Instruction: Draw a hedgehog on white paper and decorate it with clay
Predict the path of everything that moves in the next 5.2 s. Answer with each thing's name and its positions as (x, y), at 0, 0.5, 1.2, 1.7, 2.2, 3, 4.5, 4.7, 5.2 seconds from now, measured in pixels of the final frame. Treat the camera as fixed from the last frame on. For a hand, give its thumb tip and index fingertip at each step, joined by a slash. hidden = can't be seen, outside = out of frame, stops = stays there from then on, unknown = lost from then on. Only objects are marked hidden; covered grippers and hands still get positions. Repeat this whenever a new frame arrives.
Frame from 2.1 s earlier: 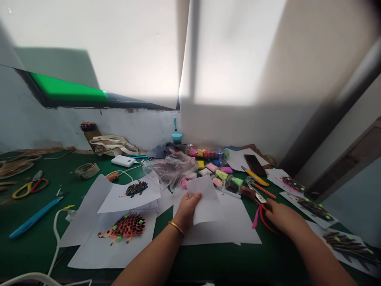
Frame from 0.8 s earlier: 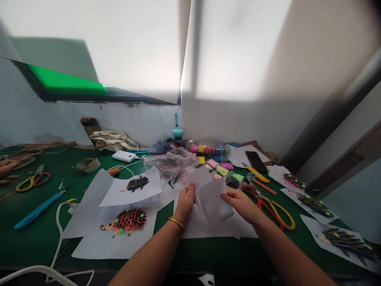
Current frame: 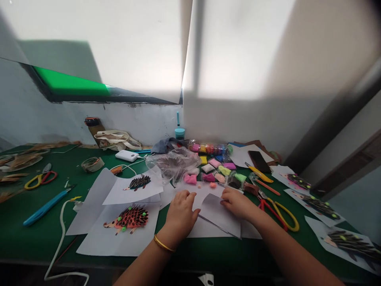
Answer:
small white paper sheet: (221, 214) (219, 216) (212, 210) (215, 213) (221, 208) stops
white marker with blue end: hidden (231, 189) (231, 189) (231, 189) (232, 189) (228, 204) (227, 197) (236, 192) (231, 197)
small marker cap: hidden hidden hidden hidden hidden (214, 207) (213, 203) (210, 202) (204, 200)
left hand: (198, 210)/(198, 196) (217, 240)/(222, 221) (204, 222)/(205, 210) (211, 231)/(211, 212) (205, 222)/(214, 214) (214, 212)/(210, 211) (213, 207)/(210, 209) (202, 198)/(200, 206) (206, 202)/(203, 205)
right hand: (222, 202)/(223, 206) (221, 203)/(215, 195) (223, 216)/(218, 207) (222, 216)/(218, 205) (241, 192)/(241, 193) (223, 197)/(221, 203) (214, 195)/(217, 203) (231, 184)/(233, 193) (221, 196)/(220, 196)

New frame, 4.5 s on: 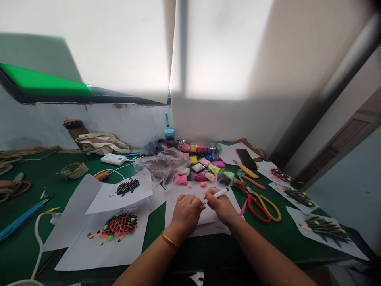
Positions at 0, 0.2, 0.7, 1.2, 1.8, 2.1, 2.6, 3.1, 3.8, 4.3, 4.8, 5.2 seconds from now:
white marker with blue end: (215, 195) (223, 190) (219, 196) (217, 193) (218, 195) (217, 196) (220, 194) (216, 191) (219, 191) (212, 194) (208, 200) (210, 204)
small marker cap: (203, 203) (201, 202) (194, 201) (195, 207) (194, 209) hidden hidden hidden hidden hidden hidden hidden
left hand: (203, 206)/(200, 209) (192, 199)/(191, 207) (196, 203)/(193, 206) (195, 211)/(196, 210) (194, 211)/(195, 209) (195, 216)/(198, 211) (195, 218)/(198, 214) stops
right hand: (204, 195)/(206, 202) (219, 183)/(221, 192) (210, 195)/(209, 196) (210, 191)/(209, 193) (212, 192)/(211, 195) (212, 193)/(211, 196) (213, 191)/(213, 193) (211, 188)/(209, 191) (214, 186)/(214, 189) (209, 190)/(209, 193) (204, 199)/(203, 201) (206, 202)/(206, 206)

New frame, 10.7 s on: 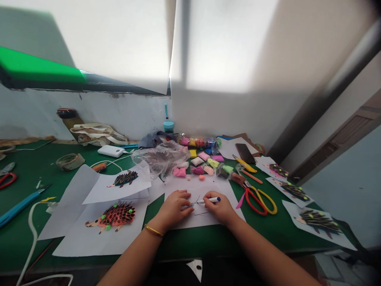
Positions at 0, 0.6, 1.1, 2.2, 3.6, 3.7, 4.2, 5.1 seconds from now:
white marker with blue end: (209, 200) (210, 199) (210, 199) (209, 200) (218, 195) (218, 196) (213, 199) (213, 199)
right hand: (205, 199)/(204, 202) (205, 198)/(204, 202) (205, 197)/(205, 202) (205, 199)/(204, 203) (215, 193)/(214, 198) (215, 193)/(214, 198) (210, 196)/(209, 201) (209, 196)/(208, 201)

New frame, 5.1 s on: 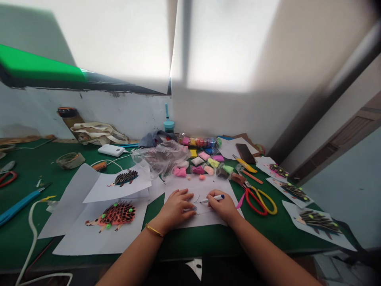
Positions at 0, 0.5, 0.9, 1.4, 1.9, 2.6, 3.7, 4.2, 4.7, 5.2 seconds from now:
white marker with blue end: (213, 199) (214, 198) (217, 196) (221, 190) (220, 190) (213, 194) stops
right hand: (209, 196)/(208, 201) (211, 196)/(210, 200) (215, 194)/(213, 198) (218, 185)/(216, 188) (218, 185)/(216, 188) (211, 192)/(210, 193) stops

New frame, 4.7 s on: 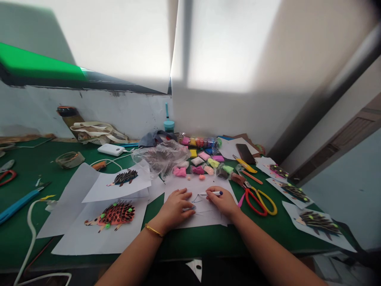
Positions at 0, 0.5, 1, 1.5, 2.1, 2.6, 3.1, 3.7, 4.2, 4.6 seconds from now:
white marker with blue end: (211, 193) (211, 192) (221, 189) (229, 193) (218, 199) (215, 200) (216, 200) (229, 197) (233, 193) (231, 194)
right hand: (207, 192)/(206, 193) (209, 191)/(208, 191) (219, 187)/(218, 189) (226, 190)/(225, 193) (216, 196)/(215, 199) (213, 198)/(211, 200) (214, 198)/(212, 201) (225, 194)/(225, 199) (230, 190)/(229, 195) (229, 191)/(228, 194)

